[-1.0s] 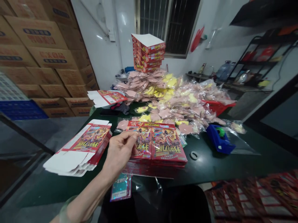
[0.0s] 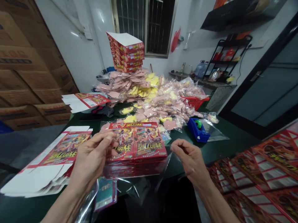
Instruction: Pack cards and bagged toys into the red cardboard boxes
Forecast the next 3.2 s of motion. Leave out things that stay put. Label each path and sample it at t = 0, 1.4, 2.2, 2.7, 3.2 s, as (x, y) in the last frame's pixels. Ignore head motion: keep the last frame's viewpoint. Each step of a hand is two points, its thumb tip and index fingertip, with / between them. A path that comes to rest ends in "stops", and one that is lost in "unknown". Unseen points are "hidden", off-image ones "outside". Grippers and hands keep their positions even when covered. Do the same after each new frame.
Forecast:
large clear plastic bag: (133, 172) (132, 143) (132, 144) (133, 145) (136, 147)
left hand: (114, 137)/(114, 137) (116, 121)/(111, 125) stops
right hand: (171, 145)/(172, 149) (152, 121)/(156, 121) (154, 119)/(157, 122) (152, 120)/(157, 124) unknown

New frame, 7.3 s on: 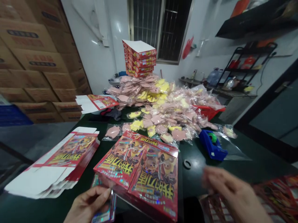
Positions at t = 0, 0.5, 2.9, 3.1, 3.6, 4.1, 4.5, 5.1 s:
red display carton filled with toy boxes: (142, 172) (144, 174) (146, 179) (149, 179) stops
large clear plastic bag: (141, 178) (141, 183) (145, 172) (145, 169) (145, 170) (146, 172) (150, 168) (151, 173)
left hand: (113, 190)/(109, 200) (108, 193)/(105, 199) (142, 150)/(141, 133) (145, 140)/(143, 128) (139, 127)/(135, 117) (114, 146)/(117, 150) (120, 146)/(116, 152) (116, 155)/(111, 160)
right hand: (202, 175)/(197, 169) (154, 155)/(147, 150) unknown

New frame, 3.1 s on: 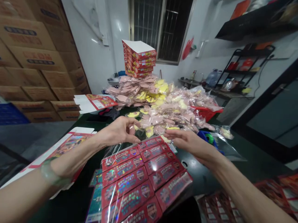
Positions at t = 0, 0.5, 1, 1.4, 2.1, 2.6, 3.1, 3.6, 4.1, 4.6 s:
red display carton filled with toy boxes: (142, 177) (142, 177) (142, 177) (142, 177) (147, 180) (143, 166) (147, 165) stops
large clear plastic bag: (141, 170) (141, 171) (142, 173) (147, 169) (147, 174) (143, 162) (142, 170) (139, 168) (142, 167) (143, 166)
left hand: (142, 141)/(140, 129) (136, 128)/(132, 118) (111, 148)/(113, 151) (117, 147)/(112, 153) (113, 156)/(108, 161) (119, 148)/(119, 154) (119, 154)/(118, 157) (104, 147)/(104, 146) (106, 163)/(109, 176) (109, 165)/(112, 167)
right hand: (170, 143)/(166, 132) (155, 133)/(158, 138) (155, 133)/(158, 138) (155, 134)/(159, 139) (153, 137)/(158, 139) (174, 155)/(171, 160) (168, 148)/(175, 124) (119, 155)/(120, 163) (120, 165)/(119, 169) (119, 166)/(120, 169)

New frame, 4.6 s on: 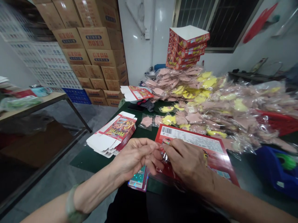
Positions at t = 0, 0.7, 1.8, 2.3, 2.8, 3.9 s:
red display carton filled with toy boxes: (198, 158) (198, 158) (198, 158) (198, 158) (198, 158) (190, 158)
large clear plastic bag: (195, 160) (188, 161) hidden hidden (189, 159) (188, 159)
left hand: (160, 147)/(161, 150) (163, 144)/(168, 149) unknown
right hand: (168, 151)/(165, 154) (164, 142)/(166, 148) unknown

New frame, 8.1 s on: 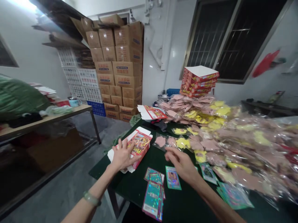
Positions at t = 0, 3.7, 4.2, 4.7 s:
red and white folding display carton: (152, 113) (202, 222) outside outside
right hand: (170, 152)/(164, 150) outside outside outside

